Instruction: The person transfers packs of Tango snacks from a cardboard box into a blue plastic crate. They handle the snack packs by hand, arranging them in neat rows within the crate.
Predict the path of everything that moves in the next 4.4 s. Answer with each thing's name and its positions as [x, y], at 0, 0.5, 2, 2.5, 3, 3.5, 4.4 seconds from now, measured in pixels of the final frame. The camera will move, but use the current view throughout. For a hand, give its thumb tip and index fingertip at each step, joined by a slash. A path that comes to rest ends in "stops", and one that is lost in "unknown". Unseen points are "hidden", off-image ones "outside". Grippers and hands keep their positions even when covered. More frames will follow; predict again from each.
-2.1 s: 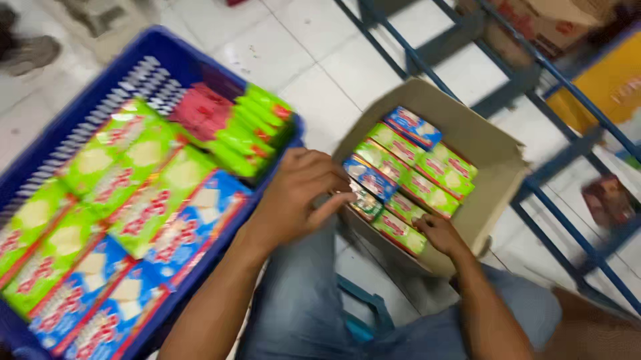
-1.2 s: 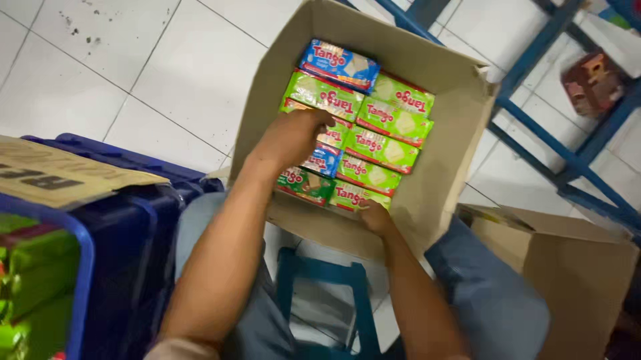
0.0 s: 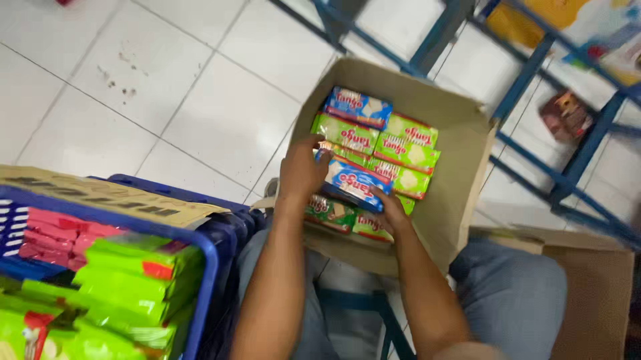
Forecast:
stack of blue Tango packs: [356, 183] [379, 192] [30, 267] [17, 276] stops
stack of dark green Tango packs: [329, 212] [329, 212] [329, 212] [329, 212] [329, 212] [329, 212] [304, 209]
left hand: [328, 154]/[324, 140] [383, 219]/[289, 153] [97, 268]/[22, 199] [135, 245]/[118, 207] [131, 240]/[120, 206] outside [301, 246]/[307, 234]
right hand: [361, 181]/[369, 185] [434, 206]/[426, 191] [163, 259]/[140, 223] [161, 264]/[146, 218] [181, 252]/[165, 211] [328, 205]/[327, 184] [309, 219]/[314, 198]

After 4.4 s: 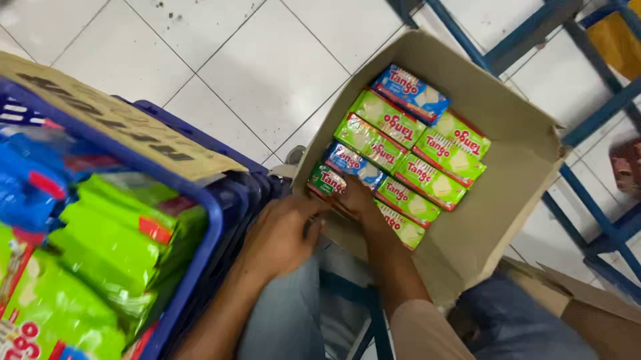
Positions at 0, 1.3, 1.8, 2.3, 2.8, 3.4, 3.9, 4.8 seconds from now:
stack of dark green Tango packs: [327, 183] [369, 161] hidden outside [11, 221] [36, 213] [6, 237] [6, 237]
left hand: [323, 223]/[332, 211] [300, 220]/[307, 209] outside [44, 254]/[29, 213] [78, 244]/[42, 208] [91, 269]/[10, 190] [71, 292]/outside [136, 264]/[134, 230]
right hand: [330, 194]/[340, 174] [355, 158]/[397, 127] unknown

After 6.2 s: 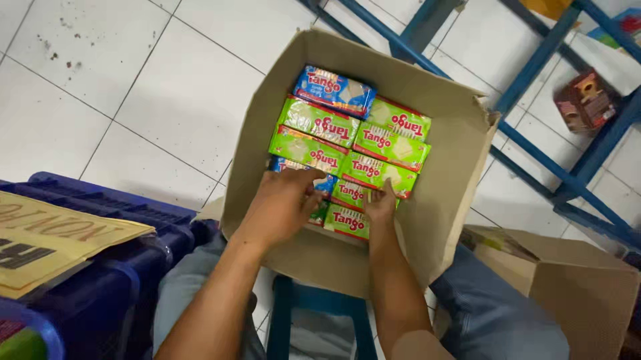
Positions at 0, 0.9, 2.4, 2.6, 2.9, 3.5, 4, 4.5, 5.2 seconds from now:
stack of light green Tango packs: [379, 175] [389, 157] outside outside outside outside outside outside outside
left hand: [313, 202]/[324, 177] [297, 192]/[303, 173] outside outside outside outside outside outside [305, 168]/[311, 155]
right hand: [390, 177]/[381, 185] [400, 155]/[409, 164] outside outside outside outside outside [97, 15]/outside [370, 171]/[374, 144]

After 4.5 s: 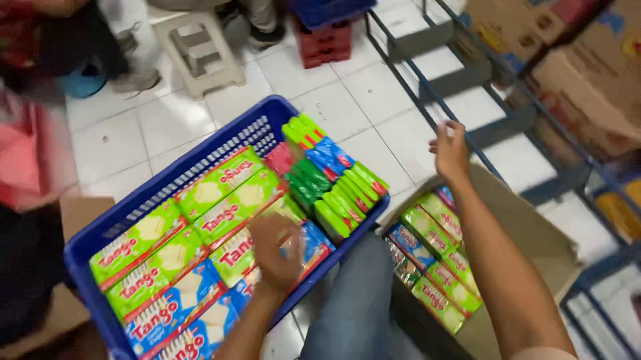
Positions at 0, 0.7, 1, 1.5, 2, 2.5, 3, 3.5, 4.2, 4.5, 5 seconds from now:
stack of light green Tango packs: [461, 270] [461, 270] [461, 270] [472, 276] [472, 267] [485, 228] [429, 103] [270, 115] [287, 144] [289, 147] [287, 150]
left hand: [298, 239]/[299, 231] [453, 231]/[457, 227] [459, 234]/[467, 228] [461, 237]/[470, 231] [455, 233]/[464, 226] [463, 269]/[460, 267] [290, 203]/[285, 184] [278, 206]/[268, 180] [281, 176]/[274, 157] [286, 173]/[271, 153] [290, 178]/[274, 150]
right hand: [441, 125]/[445, 123] [467, 274]/[477, 256] [465, 258]/[483, 235] [458, 261]/[472, 248] [465, 263]/[477, 246] [487, 231]/[514, 207] [433, 116]/[477, 72] [265, 120]/[281, 73] [282, 166]/[284, 131] [289, 157]/[293, 148] [298, 161]/[288, 154]

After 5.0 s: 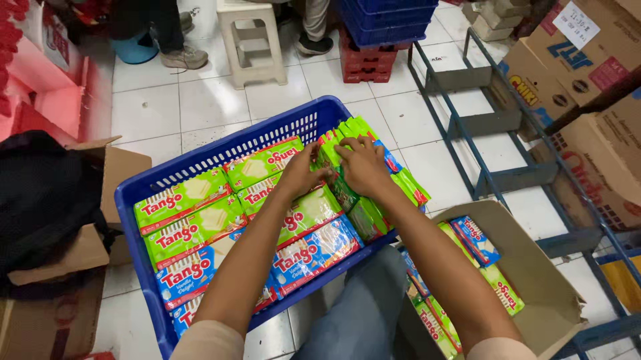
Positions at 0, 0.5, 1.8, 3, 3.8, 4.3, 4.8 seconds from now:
stack of light green Tango packs: [440, 260] [440, 260] [440, 260] [443, 253] [468, 248] [481, 97] [342, 84]
left hand: [330, 174]/[320, 144] [328, 184]/[321, 152] [473, 271]/[478, 268] [456, 244]/[448, 239] [477, 261]/[482, 254] [313, 160]/[307, 150] [298, 185]/[289, 165]
right hand: [343, 159]/[334, 150] [401, 175]/[399, 152] [444, 339]/[451, 330] [436, 270]/[443, 284] [476, 267]/[488, 274] [495, 99]/[518, 91] [345, 77]/[360, 54]

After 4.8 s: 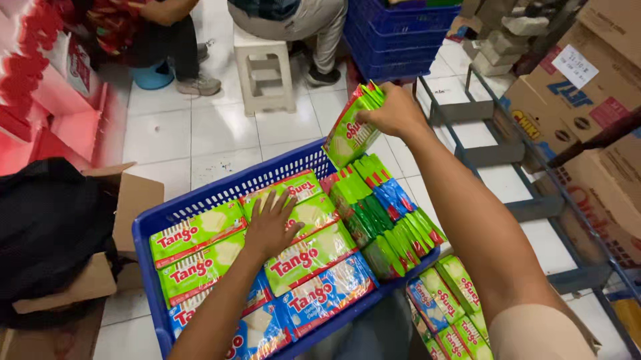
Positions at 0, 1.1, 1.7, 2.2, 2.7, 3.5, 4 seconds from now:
stack of light green Tango packs: [355, 125] [342, 150] [340, 151] [345, 146] [354, 147] stops
left hand: [305, 223]/[296, 200] [303, 222]/[296, 199] [302, 222]/[296, 199] [303, 222]/[296, 199] [330, 246]/[322, 258] [462, 277]/[462, 275] [446, 276]/[448, 276]
right hand: [357, 117]/[372, 94] [336, 155]/[359, 135] [338, 142]/[342, 130] [344, 136]/[353, 123] [496, 218]/[492, 220] [455, 324]/[459, 311] [447, 291]/[459, 285]

